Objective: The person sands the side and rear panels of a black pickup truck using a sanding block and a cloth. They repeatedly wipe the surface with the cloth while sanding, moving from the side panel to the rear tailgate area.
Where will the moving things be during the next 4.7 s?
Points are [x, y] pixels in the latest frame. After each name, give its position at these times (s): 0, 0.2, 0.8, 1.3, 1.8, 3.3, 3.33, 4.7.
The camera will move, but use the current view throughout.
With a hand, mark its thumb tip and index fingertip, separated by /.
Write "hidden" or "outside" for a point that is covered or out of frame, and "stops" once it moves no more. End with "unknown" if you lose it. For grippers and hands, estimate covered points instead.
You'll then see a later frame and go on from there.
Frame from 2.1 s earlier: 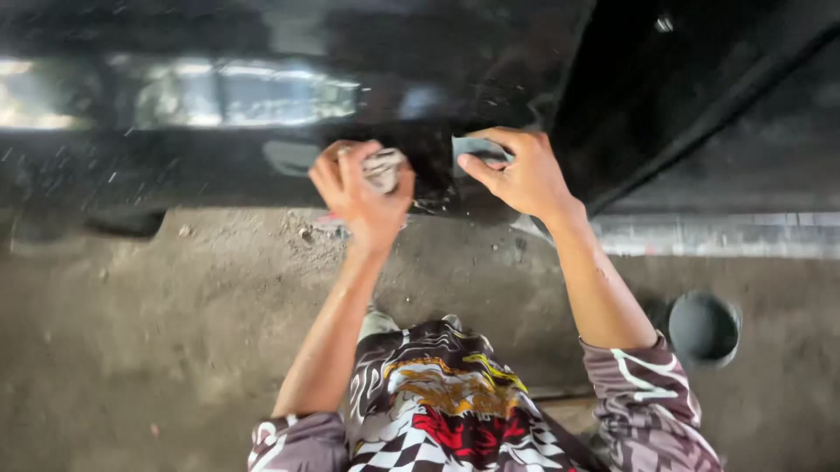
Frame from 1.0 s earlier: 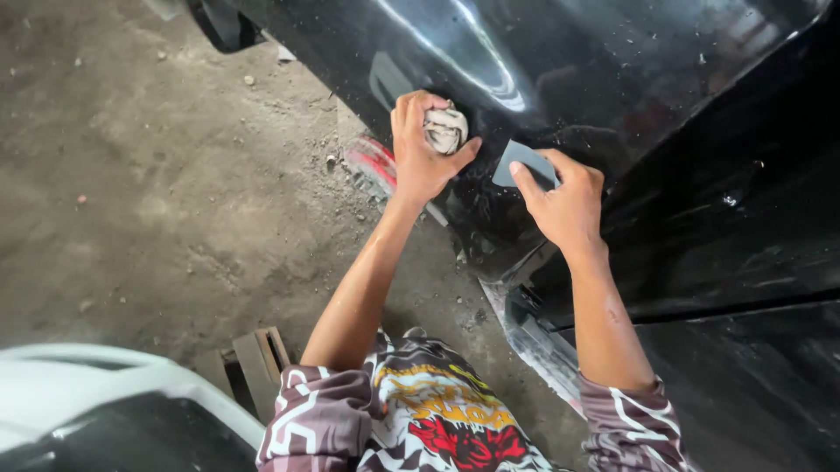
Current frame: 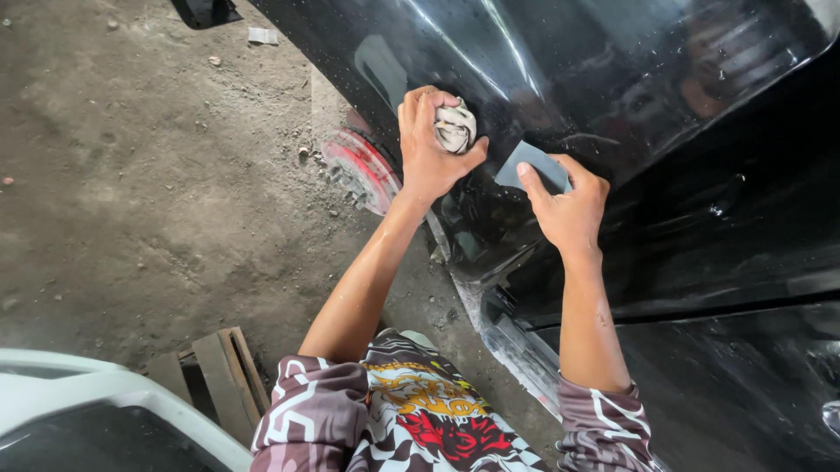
crumpled off-white cloth: [454, 127] [457, 129] [454, 127] [452, 125] [464, 180] [464, 158] stops
left hand: [481, 141]/[454, 103] [475, 142]/[453, 104] [474, 138]/[450, 102] [474, 137]/[449, 103] [475, 185]/[463, 131] [490, 145]/[467, 156] [490, 146]/[467, 156] [485, 145]/[466, 149]

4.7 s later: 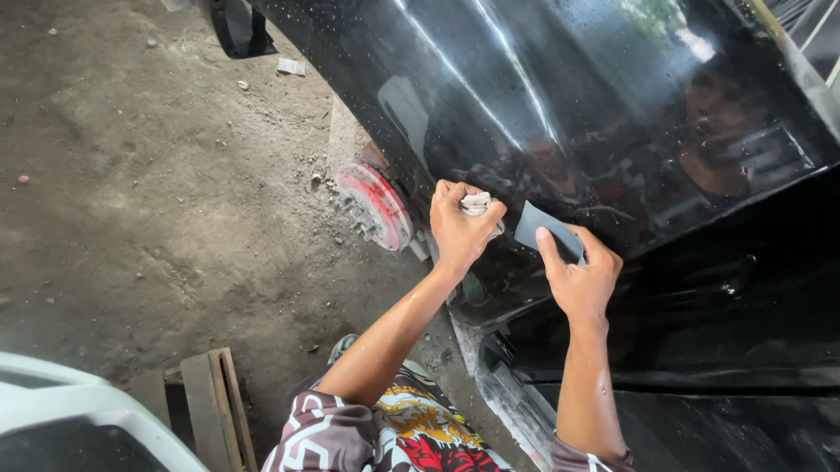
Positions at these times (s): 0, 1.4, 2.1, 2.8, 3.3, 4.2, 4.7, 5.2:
crumpled off-white cloth: [478, 207] [487, 326] [660, 209] [683, 97] [676, 92] [676, 95] [677, 96] [665, 88]
blue-grey sandpaper pad: [547, 233] [505, 282] [473, 187] [491, 134] [505, 159] [428, 62] [427, 77] [482, 137]
left hand: [498, 200]/[480, 201] [507, 292]/[515, 275] [478, 189]/[456, 149] [528, 128]/[467, 106] [538, 156]/[481, 128] [455, 71]/[404, 45] [475, 86]/[421, 60] [521, 144]/[473, 114]
right hand: [543, 231]/[557, 227] [499, 285]/[503, 271] [619, 229]/[686, 187] [663, 108]/[702, 69] [657, 100]/[698, 63] [648, 94]/[693, 68] [645, 106]/[688, 78] [639, 88]/[686, 62]

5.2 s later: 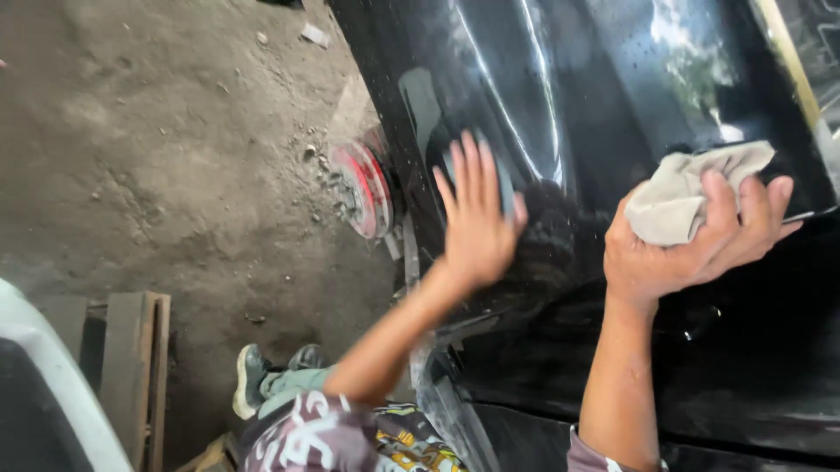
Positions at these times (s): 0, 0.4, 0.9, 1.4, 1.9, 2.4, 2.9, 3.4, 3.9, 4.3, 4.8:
crumpled off-white cloth: [682, 193] [691, 188] [703, 175] [696, 175] [707, 177] [693, 177] [682, 172] [693, 175] [703, 172] [719, 176] [720, 182]
blue-grey sandpaper pad: [483, 176] [485, 157] [499, 229] [470, 244] [459, 232] [441, 213] [469, 200] [468, 170] [517, 137] [519, 243] [497, 151]
left hand: [520, 197]/[481, 150] [524, 184]/[484, 134] [522, 251]/[490, 203] [495, 267]/[463, 224] [480, 244]/[447, 207] [465, 212]/[428, 183] [490, 218]/[461, 170] [490, 194]/[459, 145] [532, 172]/[526, 110] [533, 256]/[520, 200] [520, 175]/[496, 114]
right hand: [656, 183]/[712, 174] [668, 180]/[718, 167] [674, 178]/[725, 159] [675, 184]/[725, 156] [689, 174]/[742, 151] [681, 173]/[724, 153] [659, 172]/[705, 154] [663, 172]/[714, 161] [675, 172]/[727, 163] [689, 178]/[745, 158] [694, 175]/[751, 164]

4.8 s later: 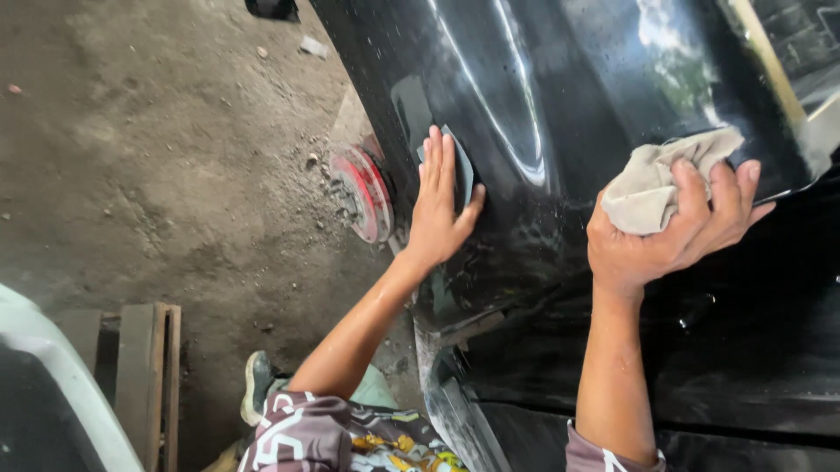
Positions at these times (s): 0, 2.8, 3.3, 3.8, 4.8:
crumpled off-white cloth: [656, 182] hidden [707, 432] [484, 315] [450, 305]
blue-grey sandpaper pad: [451, 167] outside [469, 210] [462, 268] [449, 370]
left hand: [477, 186]/[445, 132] outside [459, 237]/[477, 211] [456, 302]/[459, 305] [455, 305]/[466, 302]

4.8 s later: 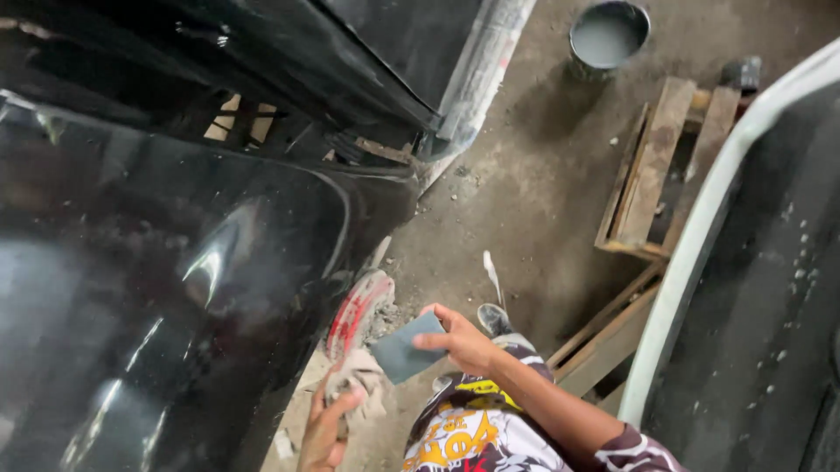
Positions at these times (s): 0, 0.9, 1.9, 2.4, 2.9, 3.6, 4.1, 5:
crumpled off-white cloth: [361, 384] [233, 281] [221, 291] [229, 301] [226, 303] [216, 296] [216, 289] [233, 265]
blue-grey sandpaper pad: [409, 347] [349, 198] hidden hidden hidden [363, 194] [375, 181] [394, 162]
left hand: [357, 394]/[349, 358] [226, 285]/[232, 248] [225, 291]/[222, 263] [232, 289]/[228, 266] [229, 298]/[224, 274] [215, 296]/[213, 269] [223, 279]/[220, 258] [255, 262]/[252, 236]
right hand: [417, 342]/[418, 327] [330, 228]/[346, 183] [379, 186]/[388, 161] [337, 225]/[358, 186] [283, 296]/[292, 251] [350, 219]/[368, 185] [378, 190]/[397, 165] [386, 186]/[401, 158]

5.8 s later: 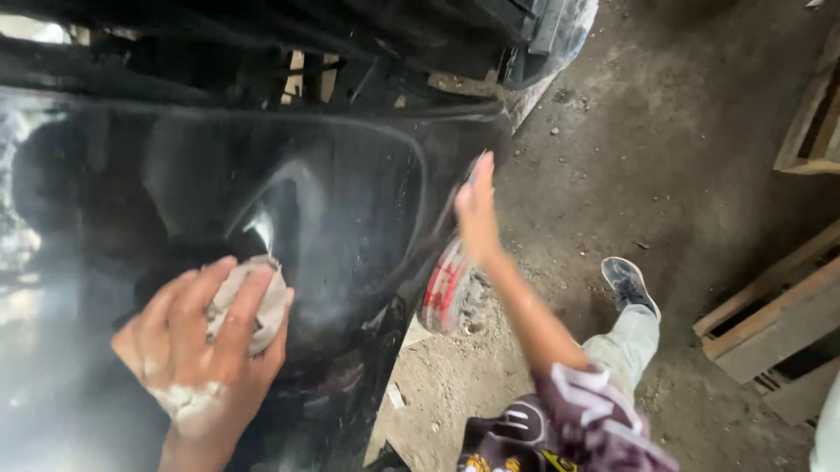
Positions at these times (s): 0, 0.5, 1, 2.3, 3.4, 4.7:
crumpled off-white cloth: [249, 304] [227, 367] [231, 417] [276, 445] [354, 399] hidden
blue-grey sandpaper pad: [472, 176] hidden hidden [180, 355] hidden [464, 200]
left hand: [278, 289]/[263, 273] [255, 357]/[230, 329] [259, 400]/[246, 392] [283, 410]/[270, 414] [370, 384]/[362, 362] unknown
right hand: [456, 197]/[481, 163] [482, 186]/[504, 157] [476, 169]/[477, 154] [200, 387]/[164, 299] [442, 238]/[438, 215] [460, 214]/[466, 193]

